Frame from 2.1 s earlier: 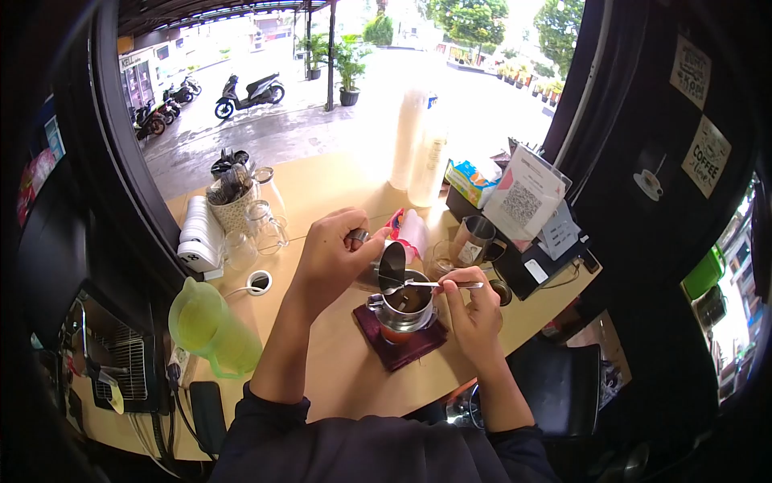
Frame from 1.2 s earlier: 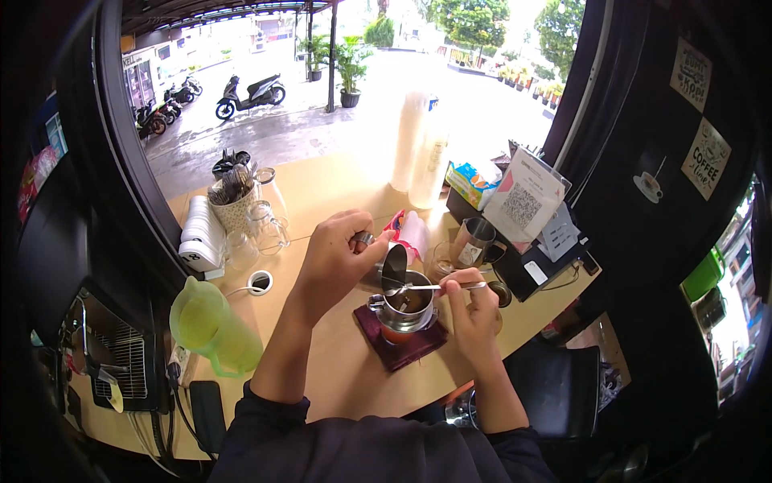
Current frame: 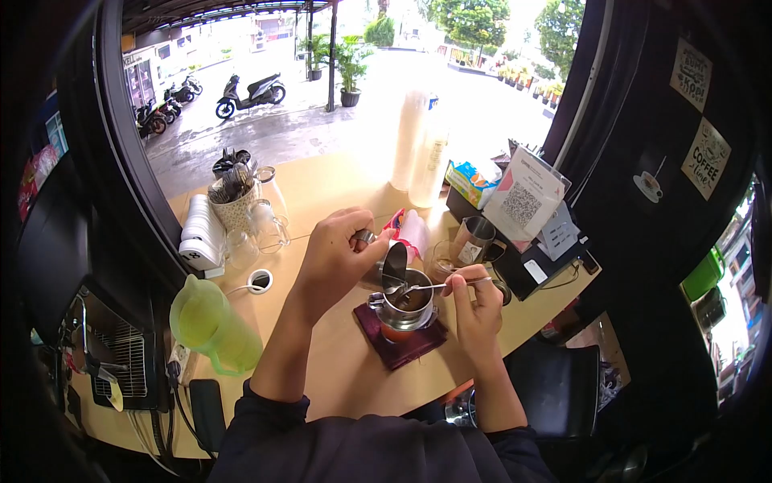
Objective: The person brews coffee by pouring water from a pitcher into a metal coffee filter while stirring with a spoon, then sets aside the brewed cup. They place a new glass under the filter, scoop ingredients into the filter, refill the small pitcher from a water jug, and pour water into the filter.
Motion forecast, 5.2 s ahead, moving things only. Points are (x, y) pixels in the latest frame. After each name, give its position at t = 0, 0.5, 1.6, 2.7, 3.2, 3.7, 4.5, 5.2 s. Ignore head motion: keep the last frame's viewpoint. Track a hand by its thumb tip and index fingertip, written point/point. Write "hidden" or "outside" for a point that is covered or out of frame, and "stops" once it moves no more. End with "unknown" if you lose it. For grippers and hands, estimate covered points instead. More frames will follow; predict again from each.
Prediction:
small steel pitcher: (388, 267) (386, 264) (342, 268) (338, 262) stops
steel spoon: (445, 285) (439, 287) (447, 286) (425, 293) (429, 311) (422, 316) (432, 297) (442, 296)
left hand: (388, 237)/(358, 246) (387, 235)/(357, 246) (324, 242)/(317, 255) (402, 321)/(415, 264) stops
right hand: (446, 279)/(448, 282) (446, 281)/(446, 283) (457, 280)/(454, 283) (426, 297)/(432, 289) (419, 325)/(424, 312) (416, 328)/(421, 314) (429, 309)/(432, 294) (453, 299)/(452, 294)

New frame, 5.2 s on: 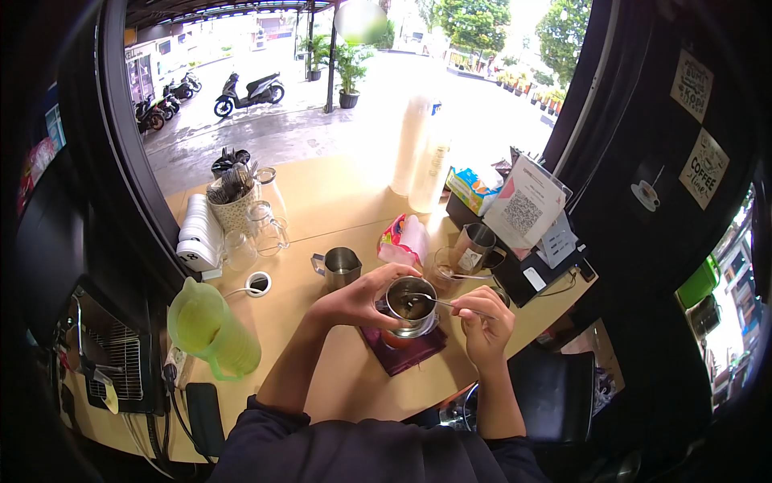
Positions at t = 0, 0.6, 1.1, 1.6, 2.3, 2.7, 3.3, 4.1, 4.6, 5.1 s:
steel spoon: (448, 304) (447, 307) (440, 308) (438, 306) (438, 309) (439, 307) (437, 308) (438, 304) (435, 298) (494, 302)
right hand: (459, 308)/(458, 302) (461, 312)/(459, 304) (442, 312)/(446, 306) (435, 312)/(441, 304) (435, 312)/(439, 305) (439, 308)/(440, 301) (435, 310)/(439, 303) (437, 307)/(443, 299) (433, 298)/(440, 292) (527, 310)/(514, 304)

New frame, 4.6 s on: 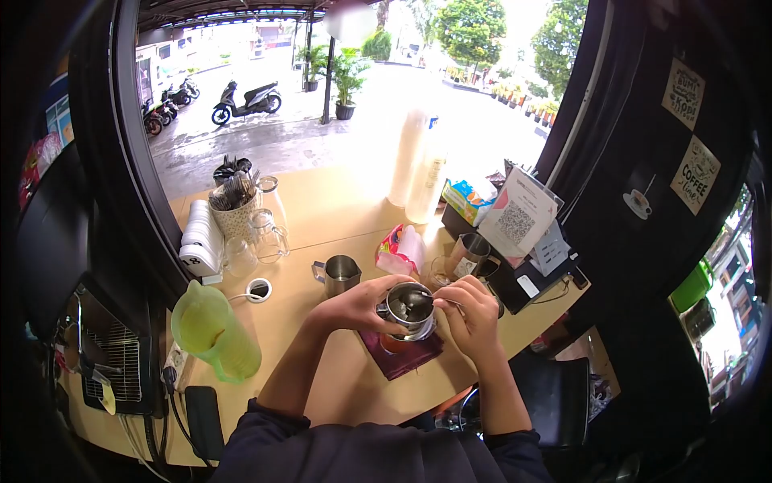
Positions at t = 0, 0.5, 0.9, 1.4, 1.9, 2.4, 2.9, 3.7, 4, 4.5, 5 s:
steel spoon: (434, 299) (490, 305) (447, 330) (446, 337) (440, 341) stops
steel tablespoon: (460, 283) (460, 283) (460, 283) (460, 283) (460, 283) (460, 283) (464, 273) (463, 270) (467, 270) (484, 272) (477, 289)
left hand: (405, 336)/(421, 286) (404, 334)/(418, 285) (404, 333)/(418, 285) (404, 334)/(418, 284) (404, 334)/(417, 284) (398, 341)/(413, 292) (410, 354)/(408, 308) (410, 353)/(410, 316) (412, 350)/(411, 315) (410, 352)/(410, 311) (404, 353)/(396, 298)
right hand: (432, 300)/(439, 295) (521, 313)/(508, 307) (456, 325)/(453, 327) (435, 331)/(441, 336) (430, 337)/(437, 339) (467, 291)/(481, 278) (473, 265)/(469, 271) (472, 262)/(470, 269) (479, 268)/(475, 272) (503, 274)/(494, 277) (513, 296)/(498, 298)

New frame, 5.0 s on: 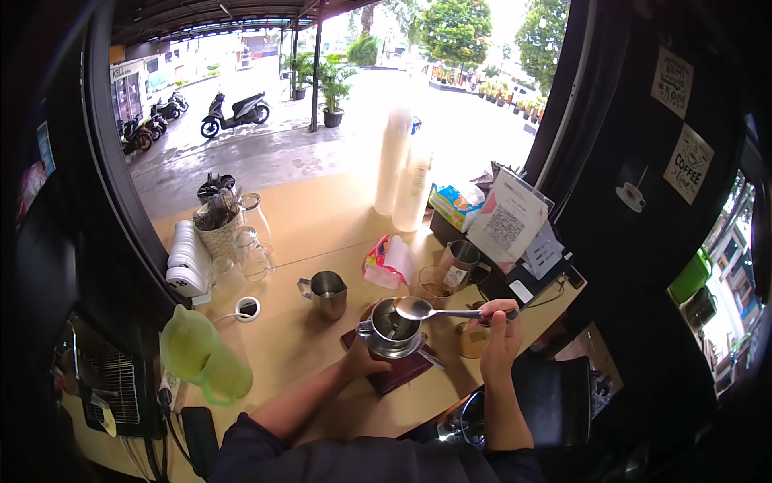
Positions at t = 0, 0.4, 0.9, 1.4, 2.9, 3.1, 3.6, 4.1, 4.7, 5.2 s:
steel tablespoon: (456, 313) (435, 321) (421, 322) (451, 302) (456, 284) (466, 287) (452, 318) (420, 333) (412, 343) (462, 287)
left hand: (394, 368)/(383, 312) (387, 357)/(376, 307) stops
right hand: (501, 310)/(486, 311) (451, 328)/(456, 322) (438, 346)/(437, 332) (483, 319)/(475, 319) (474, 281)/(472, 285) (486, 289)/(482, 292) (501, 331)/(492, 319) (434, 351)/(443, 338) (422, 364)/(426, 352) (488, 273)/(486, 279)

